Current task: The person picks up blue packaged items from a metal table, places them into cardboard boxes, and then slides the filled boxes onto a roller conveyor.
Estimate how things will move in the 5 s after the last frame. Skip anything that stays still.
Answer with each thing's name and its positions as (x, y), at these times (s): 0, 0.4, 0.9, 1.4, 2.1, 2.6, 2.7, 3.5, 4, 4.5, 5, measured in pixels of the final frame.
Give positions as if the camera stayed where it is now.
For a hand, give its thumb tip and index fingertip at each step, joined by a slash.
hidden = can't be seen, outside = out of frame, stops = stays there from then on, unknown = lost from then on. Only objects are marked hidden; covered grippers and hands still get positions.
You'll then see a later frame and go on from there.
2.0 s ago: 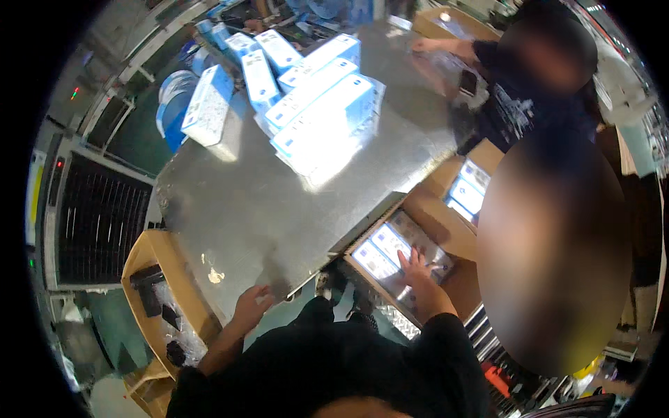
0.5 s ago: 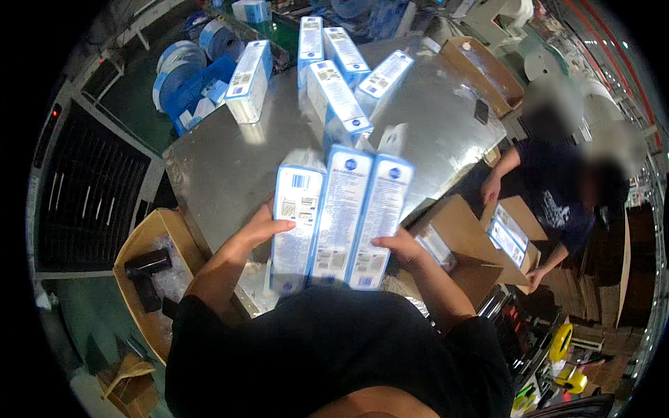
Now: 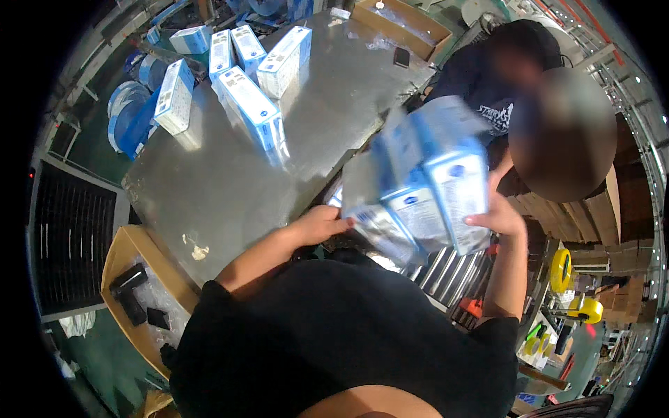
bunch of three blue and white packages: (418, 193) (375, 209) (383, 199) (372, 208) stops
brown cardboard box: (383, 202) (383, 202) (383, 202) (383, 202) (383, 202) (383, 202) (383, 202) (379, 215) (395, 222) stops
small clear plastic packet: hidden hidden hidden hidden (161, 326) (182, 234) (218, 216) (382, 228) (413, 231) (420, 221) (413, 217)
left hand: (349, 227)/(346, 209) (198, 232)/(192, 226) (197, 321)/(186, 322) (172, 326)/(172, 327) (166, 335)/(170, 338) (175, 239)/(178, 231) (209, 220)/(213, 209) (316, 215)/(312, 195) (343, 219)/(353, 197) (347, 216)/(355, 192) (346, 214)/(355, 194)
right hand: (460, 217)/(462, 184) (388, 220)/(399, 186) (356, 221)/(362, 192) (394, 235)/(406, 212) (396, 242)/(399, 227) (320, 222)/(319, 207) (300, 222)/(301, 206) (391, 222)/(390, 222) (414, 230)/(415, 238) (418, 225)/(419, 226) (419, 221)/(423, 219)

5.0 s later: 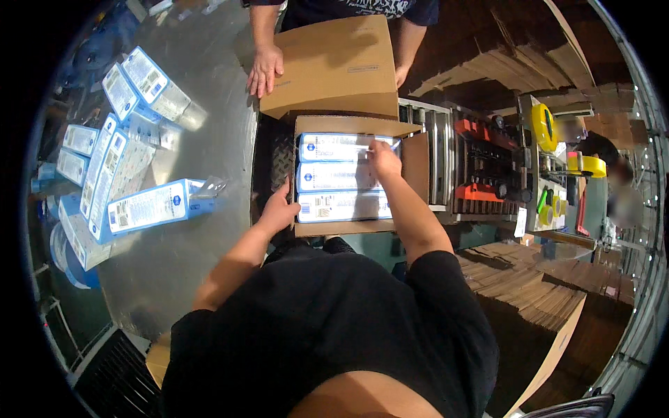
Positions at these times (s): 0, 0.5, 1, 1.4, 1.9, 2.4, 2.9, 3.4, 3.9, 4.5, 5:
brown cardboard box: (353, 176) (352, 168) (356, 172) (437, 148) (473, 146) (484, 152) hidden hidden hidden hidden hidden
brown cardboard box: (554, 355) (554, 355) (554, 355) (554, 355) (554, 355) (554, 355) (552, 342) (441, 270) (401, 249) (423, 204) (364, 182)
left hand: (296, 205)/(291, 175) (319, 206)/(320, 177) (324, 198)/(310, 177) (413, 174)/(404, 144) (462, 166)/(456, 137) (384, 200)/(380, 190) (510, 302)/(545, 300) (312, 202)/(321, 197) (323, 177)/(270, 153) (374, 252)/(365, 208) (319, 178)/(302, 154)
right hand: (372, 152)/(375, 147) (381, 153)/(384, 134) (376, 195)/(388, 171) (439, 158)/(450, 142) (473, 173)/(479, 167) (539, 334)/(549, 343) (524, 318)/(528, 321) (479, 266)/(490, 246) (430, 241)/(426, 231) (421, 212)/(424, 190) (416, 176)/(420, 163)

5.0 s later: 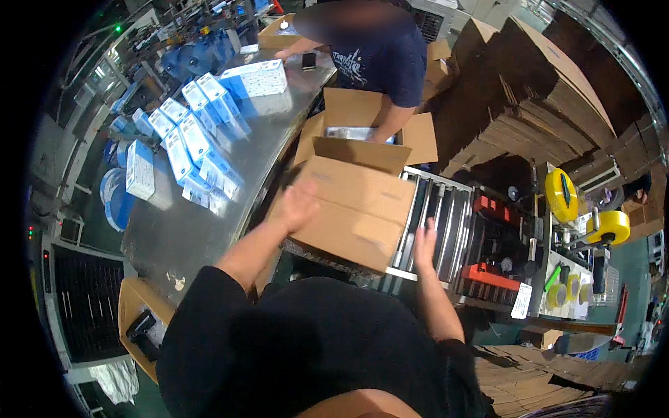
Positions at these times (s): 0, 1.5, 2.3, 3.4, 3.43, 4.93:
brown cardboard box: (347, 212) (296, 180) stops
bunch of three blue and white packages: hidden (193, 151) (206, 217) (302, 192) (308, 203) hidden
left hand: (317, 202)/(312, 181) (154, 156)/(148, 149) (178, 229)/(184, 226) (228, 236)/(231, 218) (223, 232)/(224, 212) (195, 141)/(196, 145)
right hand: (409, 232)/(421, 225) (218, 181)/(213, 168) (216, 202)/(229, 202) (327, 212)/(333, 172) (330, 217)/(338, 179) (213, 162)/(217, 155)

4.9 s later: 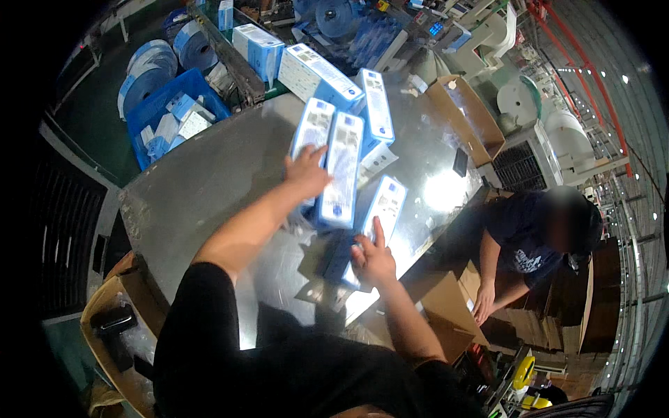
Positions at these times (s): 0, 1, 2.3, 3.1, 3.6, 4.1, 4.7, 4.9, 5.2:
brown cardboard box: (439, 313) (439, 313) (439, 313) (439, 313) (425, 331) (413, 321) (444, 347) (462, 357) (477, 364)
bunch of three blue and white packages: (343, 178) (434, 243) (412, 320) (412, 320) (412, 320) (412, 320) hidden hidden hidden
small clear plastic packet: hidden hidden hidden (396, 340) (416, 325) hidden hidden hidden hidden
left hand: (330, 181)/(323, 182) (375, 307)/(376, 290) (177, 366)/(174, 374) (392, 337)/(386, 324) (377, 328)/(371, 302) (378, 317)/(399, 298) (397, 364)/(410, 335) (419, 369)/(435, 342) (444, 371)/(460, 346)
right hand: (355, 250)/(359, 240) (454, 331)/(461, 307) (411, 345)/(413, 337) (400, 343)/(404, 340) (422, 326)/(423, 330) (440, 326)/(454, 315) (423, 356)/(438, 347) (446, 361)/(458, 354) (464, 366)/(473, 363)

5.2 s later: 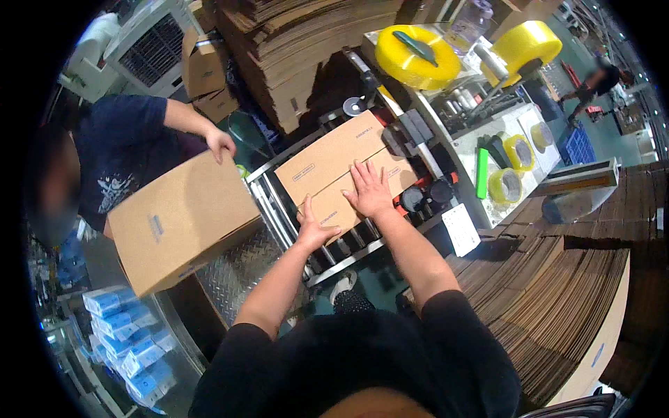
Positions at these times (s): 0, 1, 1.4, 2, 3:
brown cardboard box: (343, 176) (388, 205) hidden hidden hidden
brown cardboard box: (600, 340) (574, 394) outside (215, 346) (239, 319)
left hand: (338, 232)/(304, 195) (295, 305)/(295, 288) outside (166, 330)/(154, 321) (262, 371)/(247, 330)
right hand: (345, 194)/(354, 166) (535, 401)/(544, 396) outside (296, 320)/(295, 306) (285, 324)/(259, 310)

